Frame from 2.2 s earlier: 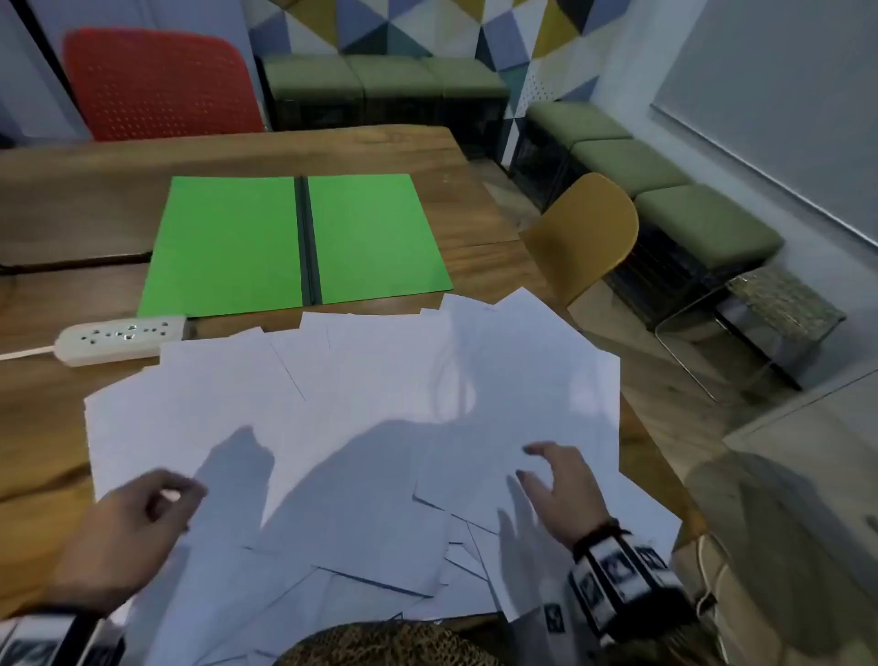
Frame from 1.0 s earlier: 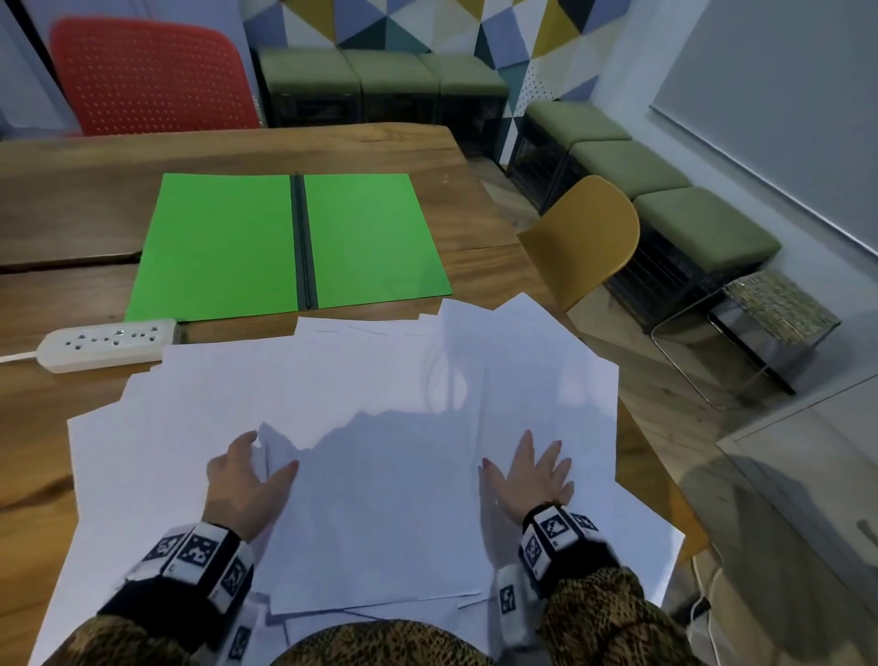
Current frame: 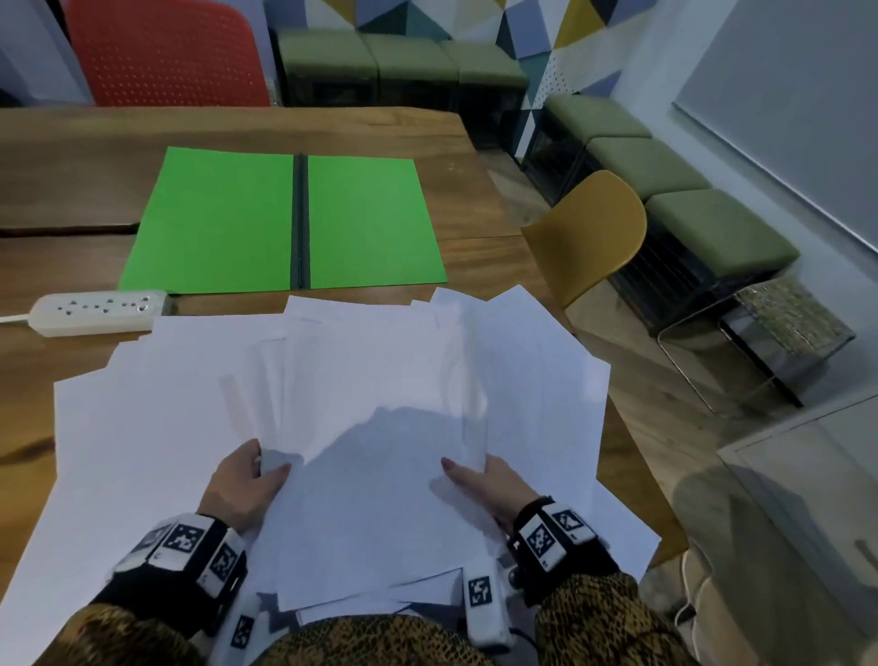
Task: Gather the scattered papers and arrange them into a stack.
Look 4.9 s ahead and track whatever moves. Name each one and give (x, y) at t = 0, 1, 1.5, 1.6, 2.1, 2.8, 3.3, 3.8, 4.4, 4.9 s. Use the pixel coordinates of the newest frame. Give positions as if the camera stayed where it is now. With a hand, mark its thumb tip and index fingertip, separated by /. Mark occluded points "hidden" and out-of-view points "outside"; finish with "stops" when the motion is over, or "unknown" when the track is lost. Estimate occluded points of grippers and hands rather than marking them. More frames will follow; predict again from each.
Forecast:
stack of white papers: (377, 460) (363, 434) (365, 453) (359, 452) (349, 448) (360, 462) (365, 462) (383, 453) (385, 442) (360, 420)
left hand: (298, 464)/(286, 466) (319, 451)/(307, 462) (308, 477)/(303, 455) (304, 480)/(305, 452) (293, 466)/(299, 453) (302, 469)/(298, 455) (305, 473)/(305, 451) (331, 468)/(336, 438) (246, 420)/(191, 402) (254, 445)/(264, 404)
right hand: (433, 455)/(444, 462) (425, 474)/(428, 450) (486, 449)/(497, 430) (462, 466)/(458, 442) (440, 412)/(447, 428) (518, 458)/(524, 442) (482, 468)/(466, 451) (438, 464)/(463, 455) (433, 468)/(460, 464) (437, 472)/(438, 453)

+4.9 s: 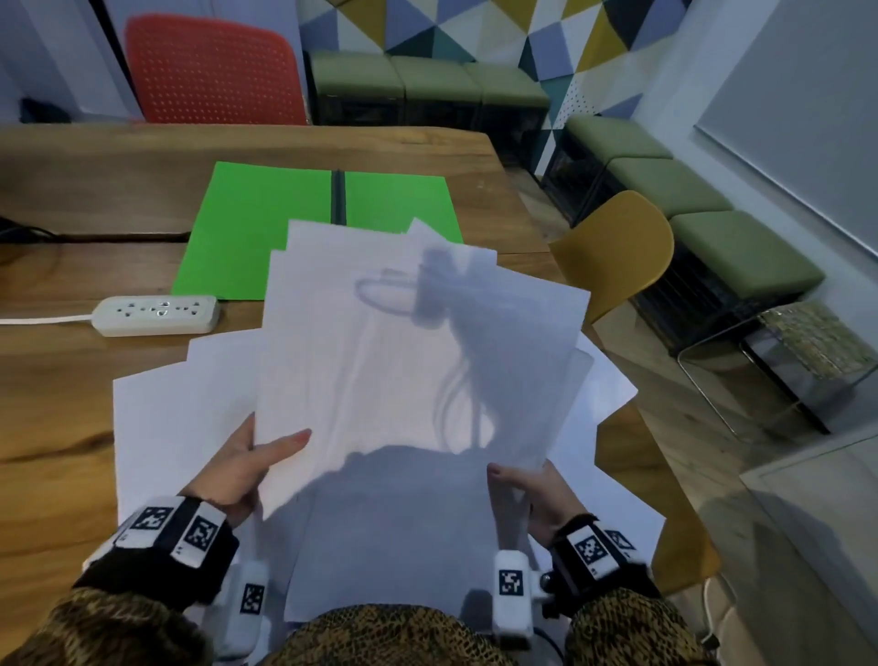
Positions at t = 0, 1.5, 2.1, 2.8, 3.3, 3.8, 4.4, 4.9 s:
stack of white papers: (405, 426) (384, 466) (388, 467) (380, 458) (383, 444) (385, 462) (393, 454) (403, 453)
left hand: (315, 444)/(312, 407) (312, 477)/(308, 481) (324, 470)/(314, 469) (319, 499)/(324, 506) (313, 508)/(336, 486) (321, 469)/(305, 498) (317, 499)/(316, 505) (349, 476)/(339, 479)
right hand: (482, 479)/(477, 461) (551, 434)/(564, 444) (526, 470)/(528, 461) (514, 418)/(526, 425) (482, 442)/(467, 429) (535, 428)/(557, 435) (505, 474)/(501, 453) (470, 474)/(476, 462)

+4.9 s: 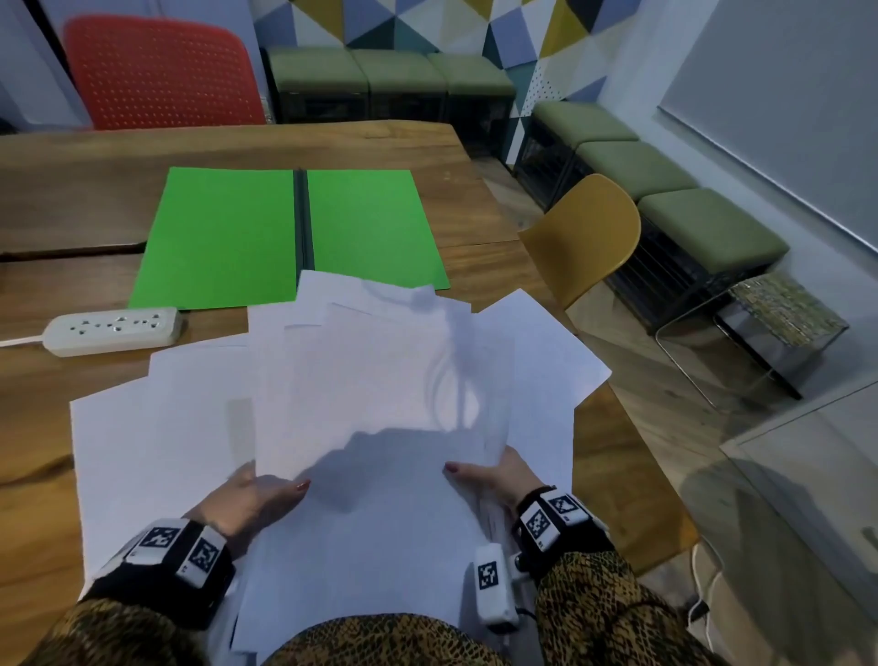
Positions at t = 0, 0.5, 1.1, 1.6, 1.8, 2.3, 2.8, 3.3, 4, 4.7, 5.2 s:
stack of white papers: (377, 453) (376, 466) (366, 458) (358, 475) (357, 475) (357, 470) (340, 464) (334, 475) (344, 440) (344, 458) (355, 459)
left hand: (321, 481)/(315, 484) (205, 482)/(155, 455) (224, 451)/(176, 453) (214, 478)/(192, 468) (215, 490)/(212, 461) (250, 501)/(257, 483) (274, 460)/(287, 465) (270, 481)/(263, 479) (285, 461)/(285, 461) (269, 496)/(271, 511) (270, 495)/(269, 513)
right hand: (447, 468)/(453, 455) (453, 472)/(458, 457) (465, 487)/(451, 458) (475, 469)/(476, 455) (475, 470)/(472, 445) (452, 474)/(451, 451) (433, 472)/(430, 457) (455, 448)/(442, 442) (419, 447)/(425, 422) (523, 447)/(562, 439) (514, 440)/(520, 423)

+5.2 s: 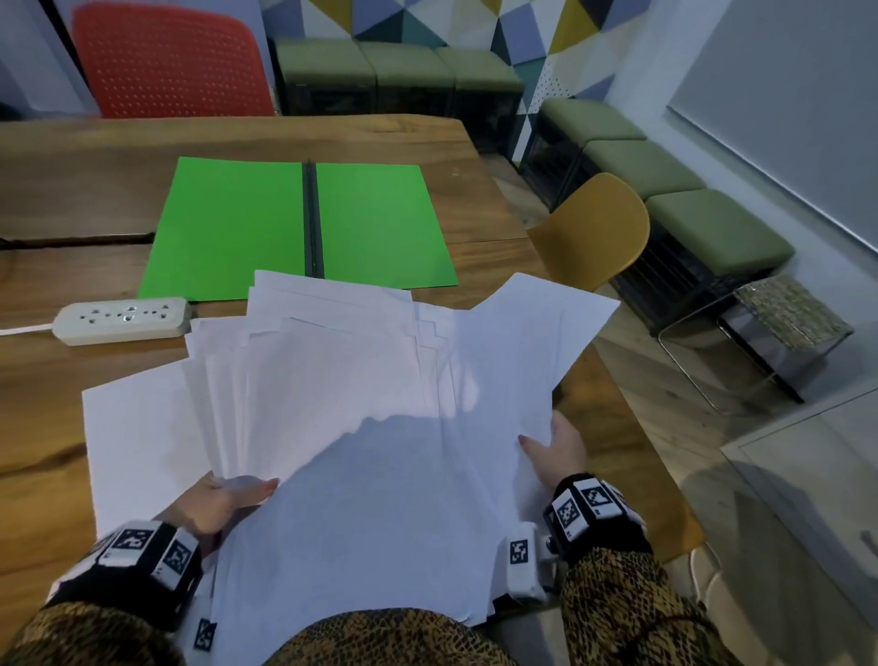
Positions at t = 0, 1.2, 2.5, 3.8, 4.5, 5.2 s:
stack of white papers: (364, 453) (370, 435) (360, 462) (351, 470) (358, 429) (385, 451)
left hand: (279, 487)/(278, 504) (276, 477)/(283, 483) (286, 496)/(288, 502) (320, 517)/(291, 509) (280, 492)/(294, 461) (170, 494)/(81, 484)
right hand: (522, 437)/(528, 421) (496, 375)/(489, 356) (489, 375)/(481, 368) (426, 455)/(447, 424) (457, 439)/(450, 412) (450, 466)/(467, 449)

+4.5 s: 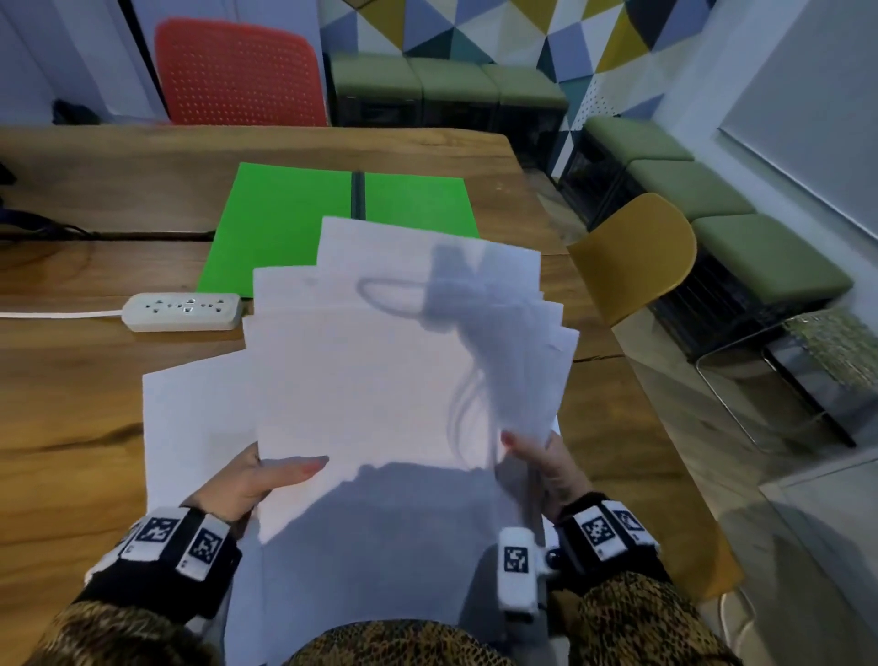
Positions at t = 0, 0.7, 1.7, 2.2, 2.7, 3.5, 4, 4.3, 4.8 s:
stack of white papers: (398, 433) (418, 457) (412, 456) (416, 475) (422, 442) (359, 453) (369, 446) (372, 446) (393, 451)
left hand: (324, 487)/(335, 459) (215, 479)/(137, 462) (260, 426)/(240, 421) (323, 320)/(313, 307) (356, 424)/(345, 398) (311, 487)/(310, 455) (309, 484)/(308, 455) (310, 478)/(305, 460) (312, 470)/(294, 459)
right hand: (495, 451)/(487, 424) (484, 478)/(498, 463) (485, 483)/(497, 470) (486, 478)/(496, 472) (496, 484)/(498, 468) (523, 450)/(567, 442) (490, 459)/(499, 438) (548, 416)/(555, 401) (570, 343)/(590, 339)

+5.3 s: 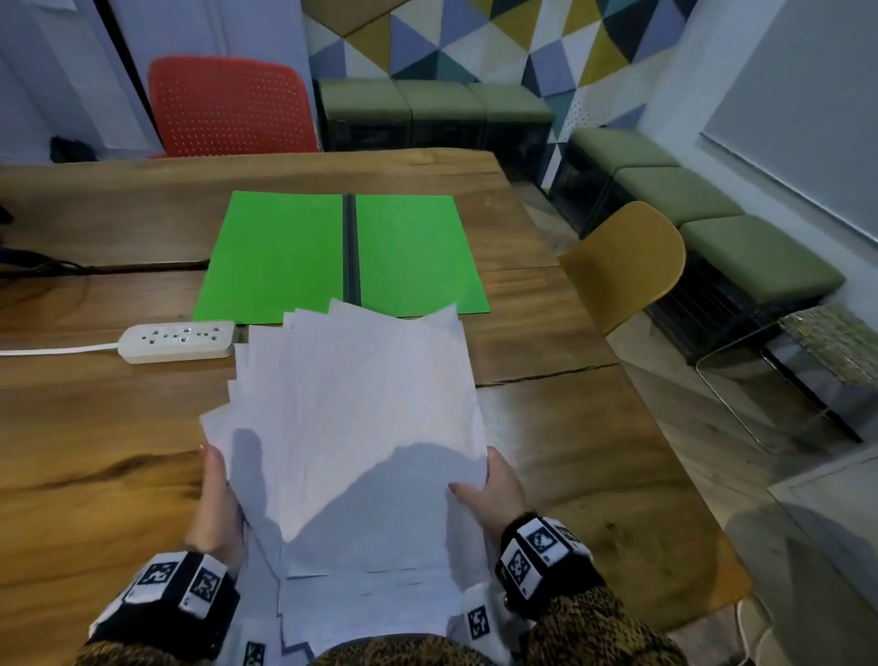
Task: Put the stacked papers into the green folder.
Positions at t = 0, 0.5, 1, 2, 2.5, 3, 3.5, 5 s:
stack of white papers: (359, 467) (393, 431) (440, 200) (425, 336) (426, 334) (426, 351) (433, 355) (408, 381)
left hand: (220, 428)/(271, 439) (324, 482)/(320, 462) (359, 350)/(330, 330) (358, 364)/(342, 328) (364, 359)/(343, 306) (344, 375)/(297, 273) (361, 343)/(294, 213) (347, 378)/(312, 311)
right hand: (450, 485)/(459, 461) (475, 452)/(475, 433) (499, 331)/(527, 297) (482, 365)/(515, 346) (498, 355)/(530, 304) (531, 336)/(601, 275) (517, 335)/(577, 259) (512, 381)/(543, 329)

